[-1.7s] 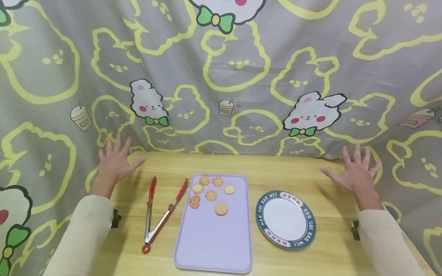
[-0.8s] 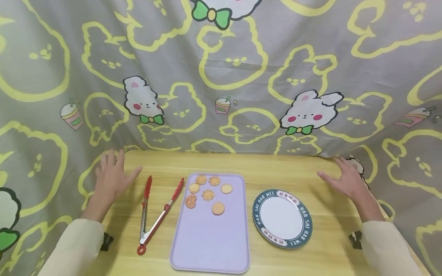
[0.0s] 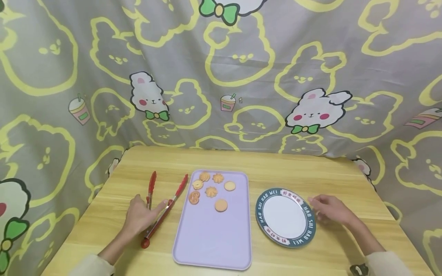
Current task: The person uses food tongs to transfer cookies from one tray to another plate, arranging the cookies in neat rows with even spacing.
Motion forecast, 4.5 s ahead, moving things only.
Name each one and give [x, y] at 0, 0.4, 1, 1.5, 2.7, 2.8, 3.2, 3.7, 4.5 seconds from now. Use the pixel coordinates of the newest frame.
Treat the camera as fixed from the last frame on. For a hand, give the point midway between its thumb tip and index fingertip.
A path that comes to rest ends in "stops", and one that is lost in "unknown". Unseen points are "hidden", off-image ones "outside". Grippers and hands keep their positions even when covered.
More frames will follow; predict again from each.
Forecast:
red-tipped metal tongs: [159, 207] [159, 206] [154, 201] [158, 187] [199, 189] stops
left hand: [153, 202] [160, 209] [153, 203] [159, 187] [203, 190] stops
right hand: [312, 205] [308, 214] stops

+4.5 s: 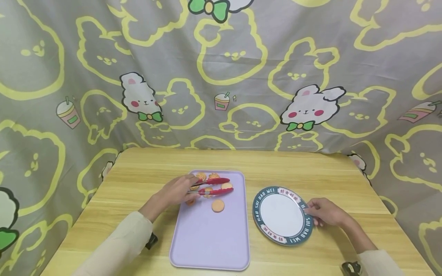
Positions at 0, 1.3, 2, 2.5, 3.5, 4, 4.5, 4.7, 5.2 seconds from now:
red-tipped metal tongs: [195, 189] [238, 197] [249, 206] [222, 195] [178, 197] stops
pale round cookie: [227, 186] [271, 202] [280, 213] stops
left hand: [200, 191] [242, 200] [252, 209] [227, 198] [179, 201] stops

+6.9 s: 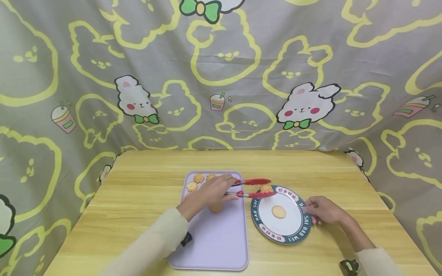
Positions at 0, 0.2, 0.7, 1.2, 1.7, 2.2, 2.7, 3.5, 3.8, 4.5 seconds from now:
red-tipped metal tongs: [235, 189] [241, 192] [244, 195] [236, 191] [196, 199] [180, 210] [181, 212] [191, 206] [207, 201] [231, 202]
flower-shaped cookie: [266, 189] [272, 193] [275, 198] stops
golden round cookie: [216, 207] [216, 207] [216, 207] [216, 207] [216, 207] [216, 207] [215, 205] [226, 200] [244, 197] [264, 205]
left hand: [239, 191] [245, 195] [249, 199] [240, 192] [199, 201] [184, 212] [184, 213] [194, 208] [212, 203] [235, 206]

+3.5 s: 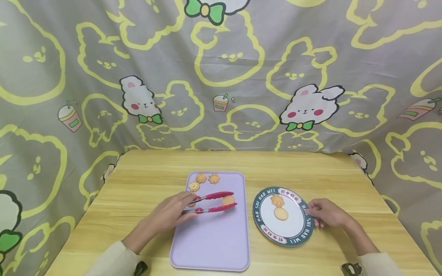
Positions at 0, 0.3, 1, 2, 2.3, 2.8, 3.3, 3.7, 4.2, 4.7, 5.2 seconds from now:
red-tipped metal tongs: [193, 205] [210, 201] [233, 203] [211, 200] [187, 190] [187, 188] [186, 189] [187, 188] [189, 187] [209, 192] [229, 211]
golden round cookie: [229, 201] [246, 198] [266, 206] stops
flower-shaped cookie: [214, 179] [214, 179] [214, 179] [214, 179] [214, 179] [214, 179] [214, 182] [214, 182] [218, 182] [243, 188] [266, 216]
left hand: [197, 208] [214, 203] [237, 206] [216, 202] [191, 193] [188, 189] [188, 190] [189, 190] [191, 191] [211, 195] [232, 215]

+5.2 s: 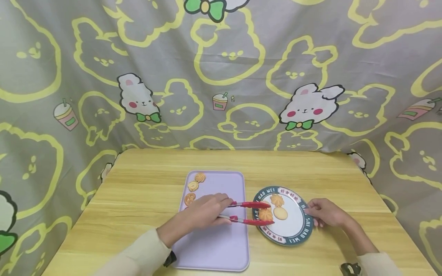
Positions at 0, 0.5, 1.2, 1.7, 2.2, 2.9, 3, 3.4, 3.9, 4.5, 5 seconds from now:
red-tipped metal tongs: [229, 211] [233, 217] [215, 205] [176, 191] [175, 191] [176, 190] [177, 189] [199, 182] [242, 186] [260, 202] [261, 203]
swirled round cookie: [200, 177] [200, 177] [200, 177] [200, 177] [200, 177] [202, 178] [204, 176] [228, 171] [275, 185] [292, 205] [292, 208]
left hand: [232, 215] [237, 221] [218, 206] [179, 193] [175, 193] [176, 192] [178, 191] [201, 185] [245, 190] [264, 206] [265, 208]

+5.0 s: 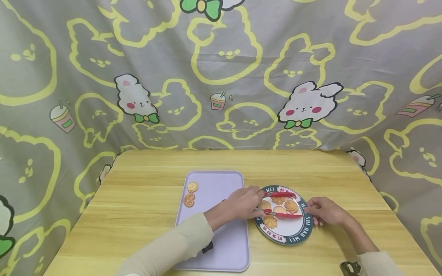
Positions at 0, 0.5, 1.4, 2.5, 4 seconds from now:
red-tipped metal tongs: [260, 202] [238, 194] [172, 194] [169, 194] [256, 205]
yellow patterned cookie: [193, 187] [193, 187] [193, 187] [194, 186] [284, 210]
left hand: [265, 208] [241, 197] [174, 196] [169, 197] [258, 210]

